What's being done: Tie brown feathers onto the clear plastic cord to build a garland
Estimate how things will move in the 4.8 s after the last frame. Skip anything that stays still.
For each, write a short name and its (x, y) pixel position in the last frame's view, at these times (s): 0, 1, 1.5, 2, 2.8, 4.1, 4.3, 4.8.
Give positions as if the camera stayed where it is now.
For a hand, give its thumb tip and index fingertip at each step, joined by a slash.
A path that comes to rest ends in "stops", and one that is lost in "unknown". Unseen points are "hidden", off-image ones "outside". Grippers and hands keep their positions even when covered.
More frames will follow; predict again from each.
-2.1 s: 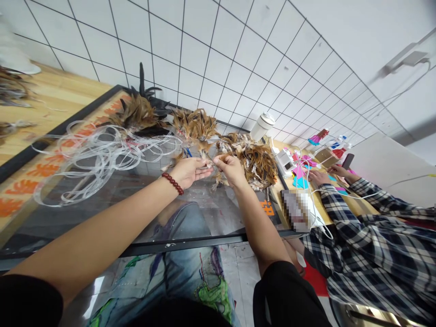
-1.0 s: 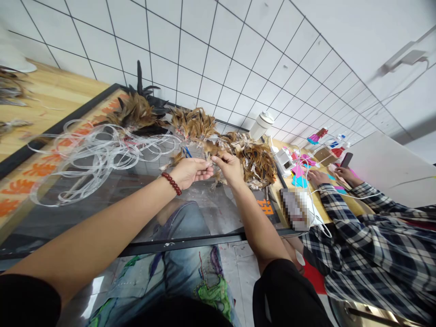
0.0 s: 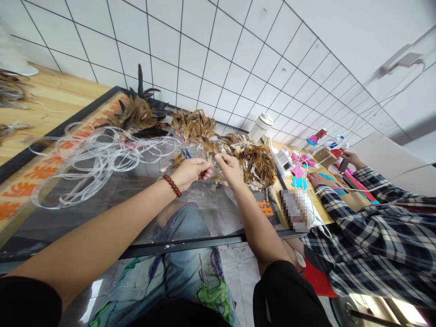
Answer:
small bunch of brown feathers: (211, 149) (204, 147) (190, 135) (180, 132) (211, 152) (198, 139) (191, 134) (197, 139)
left hand: (212, 163)/(212, 168) (209, 160)/(210, 162) (196, 152)/(199, 154) (188, 145)/(192, 147) (209, 166)/(207, 171) (203, 155)/(203, 160) (195, 148)/(196, 153) (201, 155)/(202, 159)
right hand: (215, 157)/(214, 162) (209, 163)/(217, 145) (216, 163)/(213, 161) (213, 162)/(208, 154) (210, 164)/(208, 163) (212, 159)/(210, 158) (210, 163)/(209, 163) (212, 159)/(211, 159)

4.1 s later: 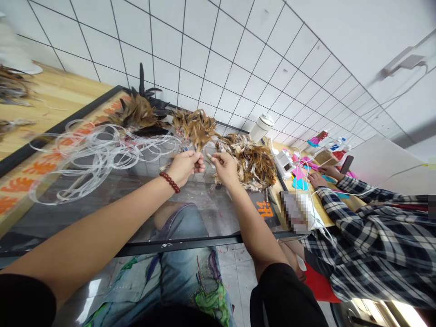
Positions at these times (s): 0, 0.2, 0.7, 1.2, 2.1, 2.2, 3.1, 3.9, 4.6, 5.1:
small bunch of brown feathers: (198, 138) (191, 133) (197, 138) (198, 139) (211, 152) (214, 153) (193, 133) (211, 154) (195, 135) (204, 144)
left hand: (203, 154)/(202, 159) (195, 147)/(196, 152) (201, 155)/(201, 158) (200, 155)/(202, 158) (208, 164)/(208, 169) (209, 164)/(209, 170) (192, 148)/(195, 151) (204, 162)/(205, 167) (195, 149)/(197, 152) (203, 158)/(203, 160)
right hand: (212, 159)/(210, 158) (210, 163)/(209, 163) (212, 158)/(210, 159) (204, 163)/(202, 156) (213, 162)/(213, 162) (213, 162)/(213, 162) (215, 156)/(213, 158) (214, 159)/(213, 159) (205, 165)/(204, 165) (209, 166)/(204, 161)

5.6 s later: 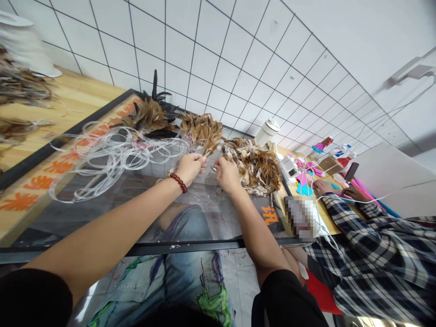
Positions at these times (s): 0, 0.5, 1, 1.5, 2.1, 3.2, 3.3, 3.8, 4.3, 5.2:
small bunch of brown feathers: (211, 143) (210, 143) (214, 151) (217, 149) (225, 154) (207, 140) (209, 142) (212, 147) (203, 140) (211, 150)
left hand: (207, 158)/(209, 161) (207, 158)/(209, 161) (211, 163)/(211, 166) (211, 162)/(213, 166) (223, 169)/(222, 172) (210, 162)/(212, 163) (211, 163)/(213, 164) (211, 163)/(211, 165) (204, 158)/(207, 160) (215, 165)/(217, 165)
right hand: (216, 165)/(213, 165) (208, 175)/(206, 174) (215, 165)/(214, 166) (226, 158)/(224, 157) (218, 160)/(222, 168) (221, 159)/(223, 160) (217, 160)/(220, 159) (213, 168)/(210, 157) (225, 184)/(221, 183) (219, 158)/(222, 162)

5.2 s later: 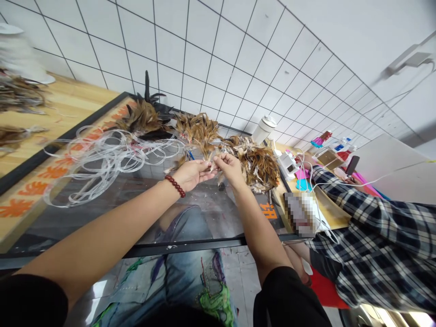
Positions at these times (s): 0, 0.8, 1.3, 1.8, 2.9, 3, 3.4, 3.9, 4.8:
small bunch of brown feathers: (206, 149) (203, 144) (197, 138) (196, 137) (192, 137) (191, 137) (199, 141) (209, 151) (219, 155)
left hand: (211, 164)/(212, 165) (207, 161)/(207, 163) (201, 154)/(202, 157) (198, 153)/(200, 155) (197, 153)/(199, 155) (198, 153)/(199, 155) (203, 158)/(203, 161) (206, 163)/(207, 167) (217, 170)/(218, 173)
right hand: (214, 157)/(217, 161) (212, 157)/(215, 163) (219, 162)/(218, 162) (219, 164)/(216, 164) (214, 169)/(213, 167) (211, 169)/(209, 166) (212, 164)/(212, 165) (211, 168)/(209, 167) (212, 162)/(214, 167)

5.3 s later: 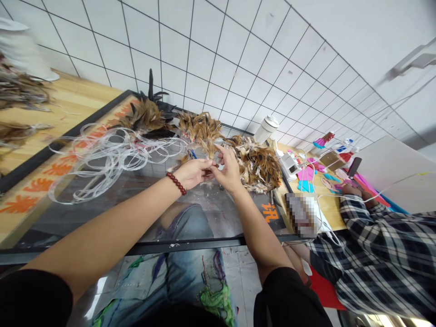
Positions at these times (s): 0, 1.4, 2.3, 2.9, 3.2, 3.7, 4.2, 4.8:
small bunch of brown feathers: (208, 148) (207, 147) (208, 147) (212, 151) (204, 142) (206, 147) (208, 144) (201, 138)
left hand: (214, 162)/(214, 163) (212, 163)/(215, 163) (211, 162)/(212, 166) (214, 165)/(211, 170) (207, 160)/(208, 163) (211, 163)/(212, 164) (213, 162)/(211, 165) (207, 156)/(207, 158)
right hand: (213, 166)/(216, 145) (213, 157)/(212, 161) (215, 164)/(212, 166) (225, 160)/(218, 158) (221, 177)/(229, 181) (214, 160)/(214, 164) (214, 160)/(214, 164) (212, 171)/(212, 173)

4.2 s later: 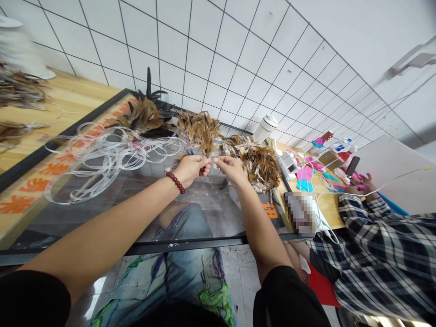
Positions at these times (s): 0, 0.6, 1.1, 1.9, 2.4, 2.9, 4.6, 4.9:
small bunch of brown feathers: (206, 144) (200, 138) (207, 144) (218, 153) (216, 151) (199, 140) (202, 141) (202, 142)
left hand: (212, 161)/(210, 165) (206, 155)/(206, 157) (209, 159)/(210, 162) (218, 168)/(220, 172) (216, 167)/(214, 171) (205, 157)/(206, 160) stops
right hand: (213, 159)/(213, 163) (211, 171)/(211, 172) (210, 159)/(209, 161) (215, 159)/(219, 167) (210, 163)/(213, 166) (228, 159)/(228, 159) (228, 189)/(237, 168) (225, 190)/(235, 173)

